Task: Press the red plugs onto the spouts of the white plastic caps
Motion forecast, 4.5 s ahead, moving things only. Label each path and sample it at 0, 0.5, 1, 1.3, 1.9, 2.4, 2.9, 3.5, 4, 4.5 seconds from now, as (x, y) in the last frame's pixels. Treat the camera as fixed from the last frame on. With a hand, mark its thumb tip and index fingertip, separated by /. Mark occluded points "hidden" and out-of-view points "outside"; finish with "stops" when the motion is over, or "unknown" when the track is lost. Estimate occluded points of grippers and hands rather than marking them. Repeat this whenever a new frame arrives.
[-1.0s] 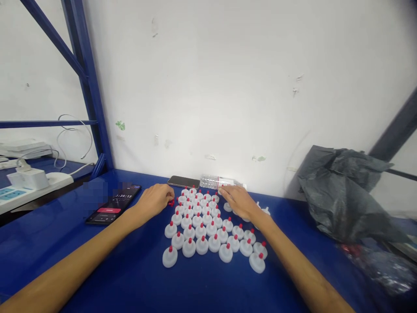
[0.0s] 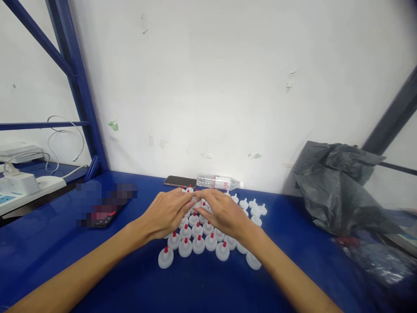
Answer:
white plastic spout cap: (199, 203) (249, 182) hidden hidden hidden hidden hidden hidden hidden hidden
white plastic spout cap: hidden hidden hidden hidden (215, 194) (199, 203) (195, 197) (231, 182) hidden hidden
left hand: (192, 201)/(187, 210) (169, 185)/(167, 194) (168, 194)/(172, 193) (167, 197)/(169, 200) (166, 199)/(168, 202) (194, 204)/(187, 205) (193, 192)/(182, 205) (171, 176)/(163, 188) (168, 190)/(173, 189) (160, 201)/(164, 203)
right hand: (198, 206)/(189, 200) (247, 181)/(243, 181) (242, 184)/(242, 192) (228, 186)/(223, 186) (214, 195)/(212, 192) (199, 206)/(200, 211) (200, 199)/(197, 204) (230, 183)/(225, 181) (222, 197)/(217, 196) (219, 196)/(215, 201)

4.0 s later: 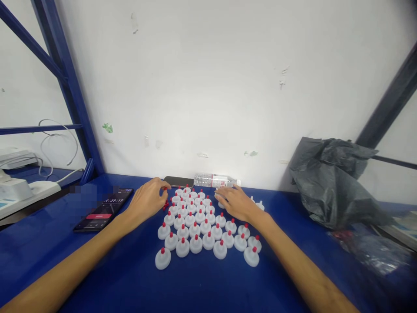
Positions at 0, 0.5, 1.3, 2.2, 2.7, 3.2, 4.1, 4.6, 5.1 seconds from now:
white plastic spout cap: hidden (215, 197) (201, 194) (226, 183) hidden hidden hidden hidden hidden
left hand: (164, 191)/(169, 190) (156, 203)/(160, 205) (179, 191)/(181, 187) (166, 179)/(159, 193) (166, 193)/(167, 198) (157, 199)/(164, 197) (152, 201)/(162, 200) (153, 204)/(161, 203) (165, 188)/(171, 188)
right hand: (218, 196)/(214, 195) (215, 195)/(212, 200) (205, 199)/(197, 196) (223, 183)/(220, 181) (222, 201)/(211, 200) (222, 203)/(210, 202) (221, 200)/(212, 200) (223, 202)/(214, 209) (212, 203)/(206, 201)

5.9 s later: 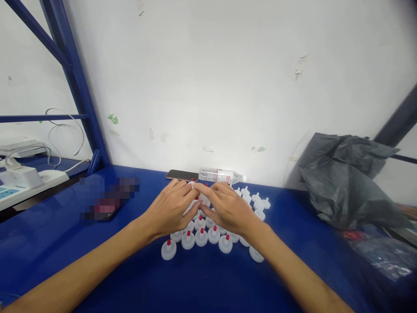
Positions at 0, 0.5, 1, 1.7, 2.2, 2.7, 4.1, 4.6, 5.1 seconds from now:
white plastic spout cap: (203, 199) (233, 181) hidden hidden hidden hidden hidden hidden hidden
white plastic spout cap: hidden (216, 197) (216, 197) (215, 195) (215, 193) (204, 199) (231, 189) hidden hidden
white plastic spout cap: hidden hidden hidden hidden hidden hidden (217, 196) (217, 196) (208, 188)
left hand: (197, 199)/(196, 199) (177, 177)/(173, 191) unknown
right hand: (201, 203)/(192, 186) (229, 183)/(227, 179) (221, 194)/(222, 199) unknown

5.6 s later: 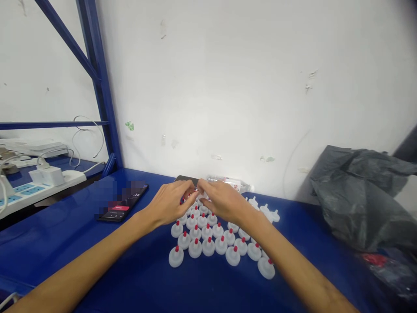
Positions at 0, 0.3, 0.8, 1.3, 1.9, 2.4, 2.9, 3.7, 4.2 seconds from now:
white plastic spout cap: (203, 195) (201, 197) (225, 183) hidden hidden hidden hidden hidden hidden
white plastic spout cap: hidden hidden hidden (215, 195) (215, 191) (202, 193) (226, 188) hidden hidden
white plastic spout cap: hidden hidden hidden hidden hidden hidden hidden (216, 202) (207, 194)
left hand: (197, 193)/(191, 196) (196, 192)/(193, 197) (180, 176)/(173, 189) (176, 194)/(180, 195) (184, 188)/(186, 193) (196, 191)/(191, 202) (186, 181)/(180, 191) (182, 196)/(182, 199) (200, 197)/(197, 197)
right hand: (205, 198)/(200, 193) (200, 201)/(198, 194) (224, 183)/(219, 182) (217, 192)/(213, 193) (213, 189)/(211, 188) (197, 198)/(197, 190) (219, 186)/(221, 186) (215, 211)/(211, 207) (210, 193)/(207, 191)

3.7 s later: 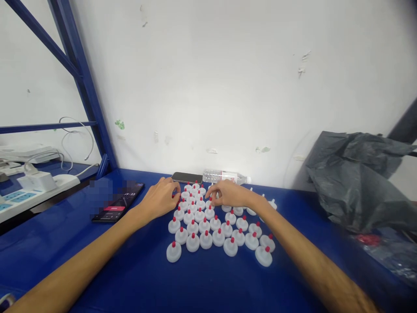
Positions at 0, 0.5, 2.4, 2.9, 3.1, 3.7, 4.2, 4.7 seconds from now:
white plastic spout cap: (212, 196) (202, 189) hidden hidden hidden hidden hidden hidden
white plastic spout cap: hidden hidden hidden (191, 183) (199, 182) (219, 181) hidden hidden
left hand: (177, 192)/(178, 196) (194, 193)/(192, 192) (175, 183)/(176, 189) (185, 183)/(183, 191) (179, 177)/(175, 192) (178, 189)/(179, 192) (172, 195)/(177, 194) (188, 187)/(188, 188)
right hand: (211, 204)/(207, 201) (204, 188)/(201, 186) (195, 185)/(201, 189) (187, 191)/(185, 181) (198, 180)/(194, 177) (216, 181)/(217, 183) (202, 194)/(198, 195) (197, 187)/(194, 185)

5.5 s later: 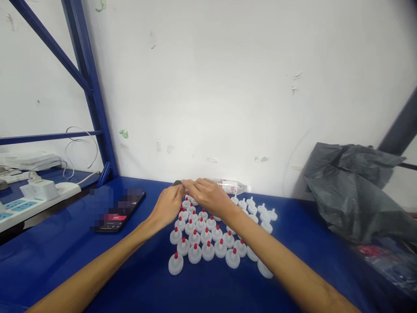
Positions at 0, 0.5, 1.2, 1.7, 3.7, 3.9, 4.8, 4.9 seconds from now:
white plastic spout cap: (190, 197) (197, 201) (204, 205) hidden hidden hidden hidden hidden
right hand: (190, 189)/(182, 186) (205, 173)/(196, 169) (203, 203)/(203, 203) (196, 197)/(195, 201) (195, 195)/(195, 200) (195, 192)/(194, 195) (202, 187)/(200, 187) (199, 188)/(196, 189)

